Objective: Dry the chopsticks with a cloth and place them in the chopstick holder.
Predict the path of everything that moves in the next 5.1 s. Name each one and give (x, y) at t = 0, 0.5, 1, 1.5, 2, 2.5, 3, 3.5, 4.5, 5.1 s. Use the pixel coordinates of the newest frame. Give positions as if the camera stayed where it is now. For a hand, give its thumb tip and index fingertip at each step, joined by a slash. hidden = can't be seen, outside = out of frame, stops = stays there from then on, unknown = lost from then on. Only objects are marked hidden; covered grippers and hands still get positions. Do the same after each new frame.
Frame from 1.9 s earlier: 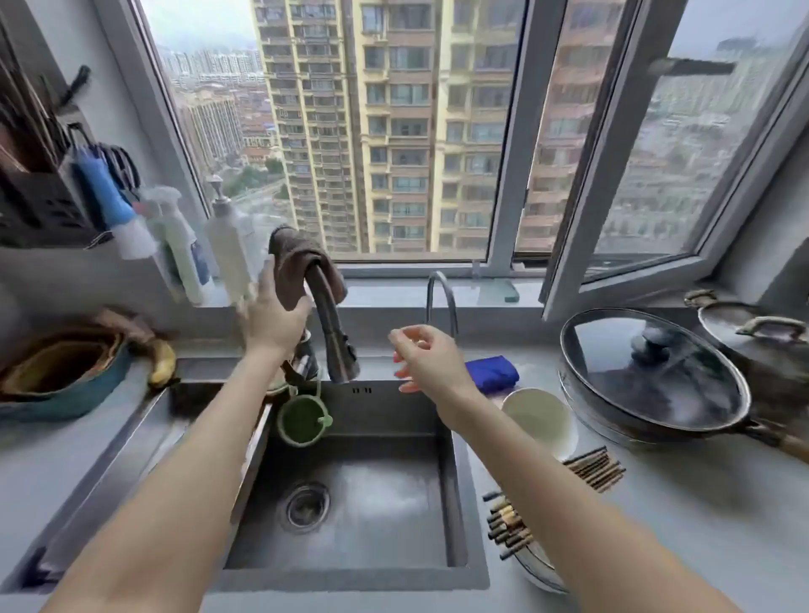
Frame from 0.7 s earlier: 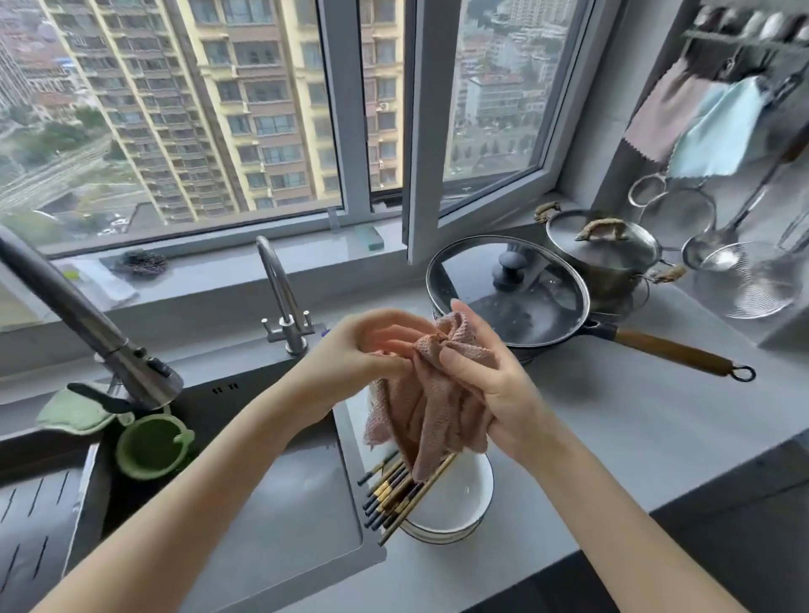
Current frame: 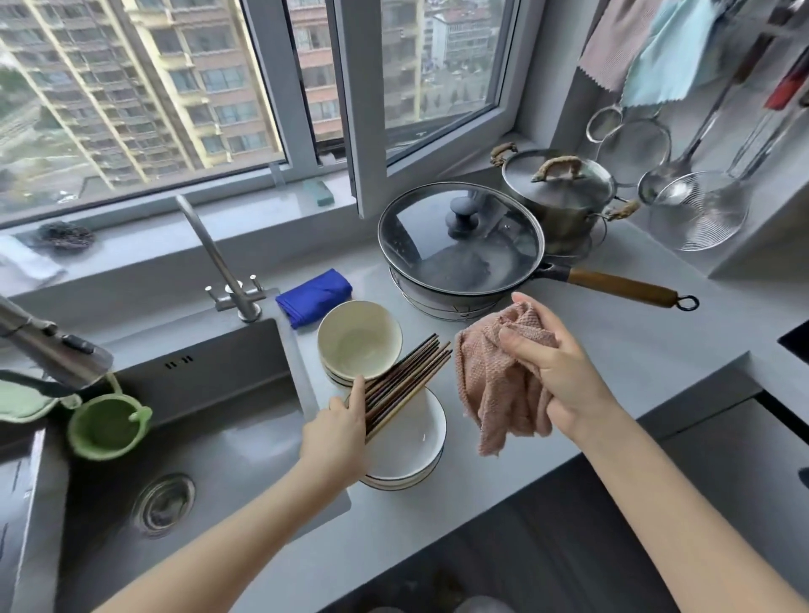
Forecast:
pink cloth: (501, 377) (506, 370) (330, 368) (132, 510) (108, 523) (198, 465) (115, 535) (179, 483) (203, 449) (65, 526)
bunch of chopsticks: (392, 394) (367, 386) (274, 373) (94, 504) (79, 572) (83, 569) (88, 577) (51, 558) (20, 561) (81, 564)
left hand: (352, 438)/(355, 368) (350, 418)/(359, 414) (281, 384)/(290, 414) (82, 525)/(86, 544) (54, 565)/outside (35, 582)/outside (64, 564)/outside (34, 565)/(18, 606) outside (64, 582)/outside
right hand: (497, 331)/(505, 292) (517, 301)/(513, 283) (365, 299)/(321, 306) (146, 463)/(126, 471) (106, 508)/(151, 484) (222, 427)/(209, 441) (107, 504)/(128, 490) (208, 425)/(181, 443) (236, 391)/(219, 410) (34, 520)/(53, 497)

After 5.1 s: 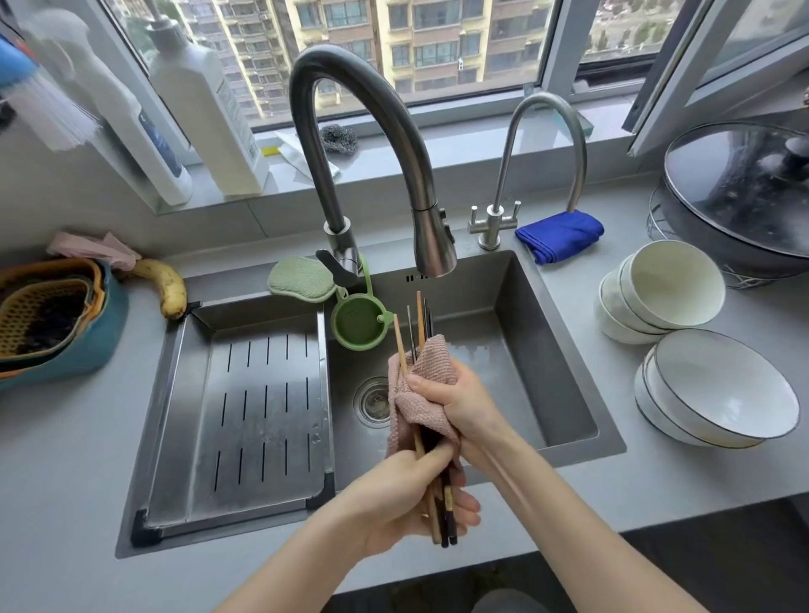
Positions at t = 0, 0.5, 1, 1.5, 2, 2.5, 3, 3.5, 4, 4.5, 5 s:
pink cloth: (422, 394) (432, 419) (441, 469) (438, 455) (400, 452) (459, 453) (409, 346) (353, 402) (348, 490) (317, 367) (129, 212)
bunch of chopsticks: (427, 430) (449, 439) (386, 394) (372, 374) (357, 365) (352, 389) (381, 452) (339, 382) (299, 397) (134, 311) outside
left hand: (456, 440)/(469, 481) (389, 317)/(419, 332) (332, 310)/(344, 326) (323, 308)/(341, 325) (363, 323)/(367, 322) (351, 331)/(365, 339) (421, 386)/(414, 405) (338, 345)/(354, 353) (275, 332)/(279, 341) (65, 210)/(84, 253) outside
right hand: (405, 383)/(404, 367) (401, 403)/(392, 398) (398, 447)/(393, 443) (396, 409)/(394, 426) (368, 393)/(360, 409) (466, 364)/(447, 402) (402, 312)/(405, 326) (326, 361)/(330, 360) (296, 420)/(309, 461) (255, 313)/(283, 332) outside/(98, 163)

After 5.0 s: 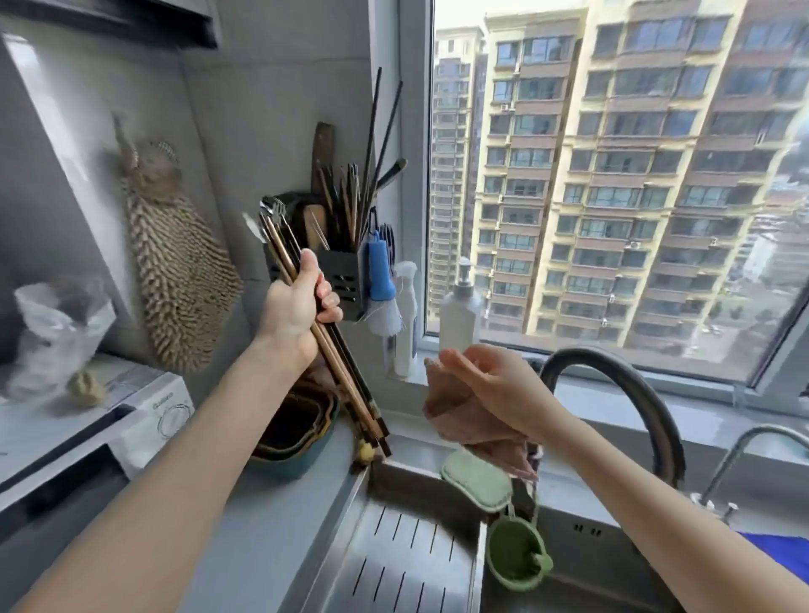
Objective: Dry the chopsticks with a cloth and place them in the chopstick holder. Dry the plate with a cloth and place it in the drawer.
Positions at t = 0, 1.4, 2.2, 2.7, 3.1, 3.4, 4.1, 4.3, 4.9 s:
pink cloth: (470, 420) (364, 305) (396, 340) (569, 586) outside hidden outside outside outside
bunch of chopsticks: (326, 339) (323, 168) (326, 207) (326, 207) hidden hidden hidden hidden hidden
left hand: (308, 249)/(316, 284) (343, 157)/(338, 171) (344, 141)/(343, 116) (492, 333)/(505, 313) outside outside outside outside outside
right hand: (439, 350)/(457, 380) (356, 257)/(370, 282) (386, 272)/(408, 313) (597, 473)/(608, 543) outside unknown

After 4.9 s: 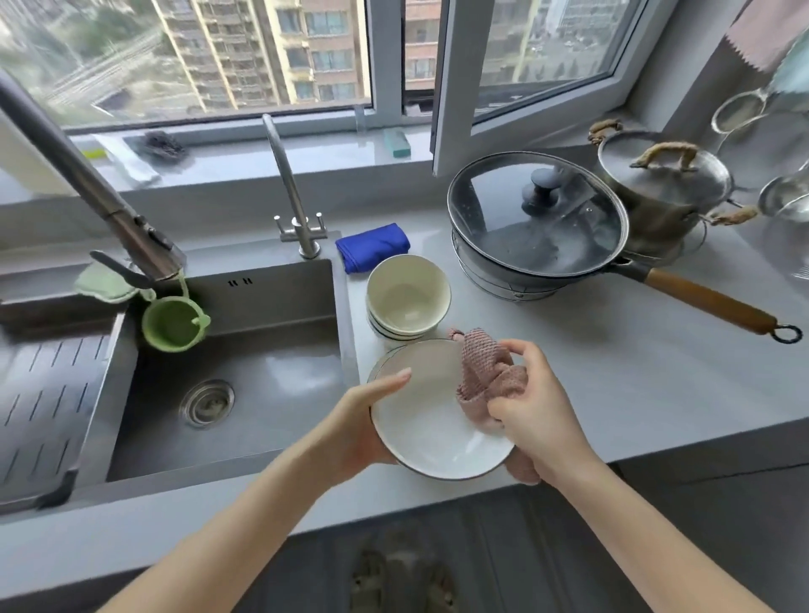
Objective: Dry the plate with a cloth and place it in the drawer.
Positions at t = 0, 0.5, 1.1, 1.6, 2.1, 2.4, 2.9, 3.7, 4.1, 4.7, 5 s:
pink cloth: (488, 379) (386, 431) (345, 457) (336, 472) (388, 388) (384, 444) (363, 498) (521, 327) (476, 399) (769, 611) outside
wide white bowl with dark rim: (440, 411) (404, 421) (374, 444) (368, 439) (377, 442) (384, 445) (373, 463) (385, 377) (447, 392) (750, 544) outside
left hand: (421, 374)/(437, 377) (351, 354)/(392, 384) (341, 382)/(371, 410) (344, 378)/(368, 405) (347, 374)/(375, 396) (353, 374)/(384, 401) (365, 391)/(384, 414) (339, 332)/(370, 339) (422, 336)/(430, 346) (717, 612)/(739, 502) outside
right hand: (487, 401)/(491, 344) (401, 428)/(382, 364) (347, 485)/(318, 429) (340, 464)/(307, 432) (417, 397)/(400, 419) (415, 387)/(394, 351) (374, 510)/(336, 516) (532, 303)/(503, 287) (461, 390)/(542, 314) (802, 591)/outside outside

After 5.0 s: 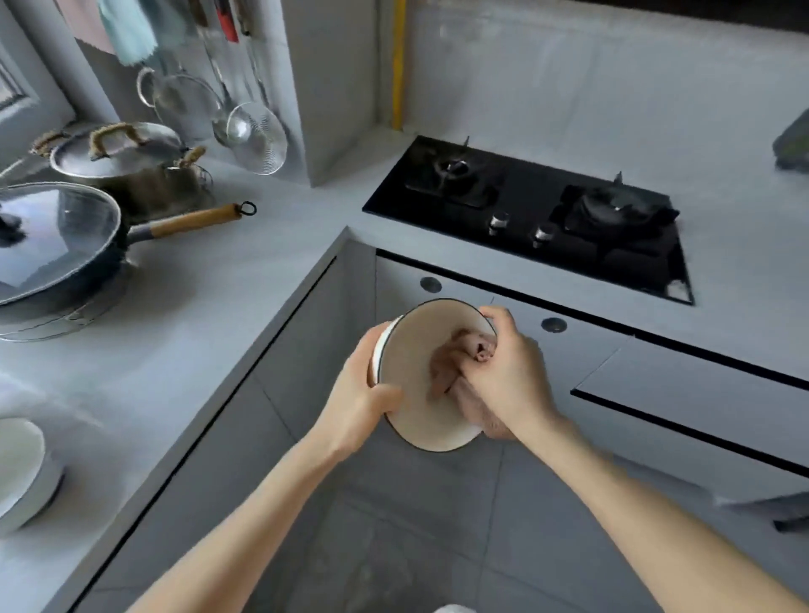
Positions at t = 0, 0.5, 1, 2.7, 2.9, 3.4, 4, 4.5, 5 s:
pink cloth: (461, 373) (769, 409) outside outside outside outside outside outside outside
wide white bowl with dark rim: (435, 374) (728, 383) outside outside outside outside outside (760, 424) (728, 426)
dish rack drawer: (702, 398) (702, 398) (702, 398) (731, 411) (731, 413) (747, 433) (787, 504) stops
left hand: (397, 404)/(419, 328) (710, 417)/(693, 367) outside (785, 384)/(792, 372) (782, 392)/(758, 372) (802, 429)/(805, 424) outside (735, 426)/(718, 412) (702, 422)/(685, 408)
right hand: (457, 345)/(475, 303) (798, 382)/(806, 383) outside outside outside outside outside outside outside

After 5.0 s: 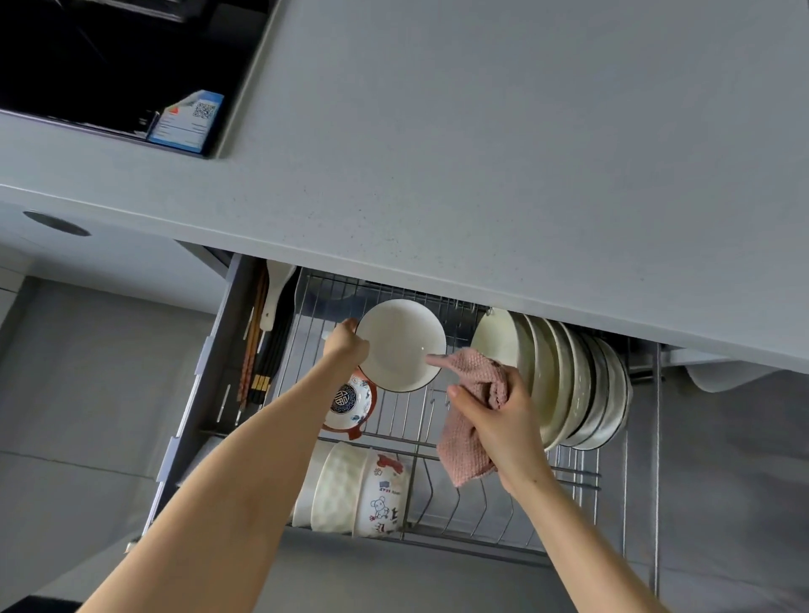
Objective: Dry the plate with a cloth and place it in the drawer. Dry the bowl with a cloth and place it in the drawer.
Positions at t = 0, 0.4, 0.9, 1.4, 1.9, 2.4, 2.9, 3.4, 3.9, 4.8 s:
pink cloth: (469, 415) (418, 397) outside hidden hidden hidden hidden hidden hidden hidden
left hand: (357, 347)/(358, 321) (349, 337)/(340, 328) outside unknown
right hand: (450, 384)/(475, 368) (392, 348)/(415, 334) outside unknown

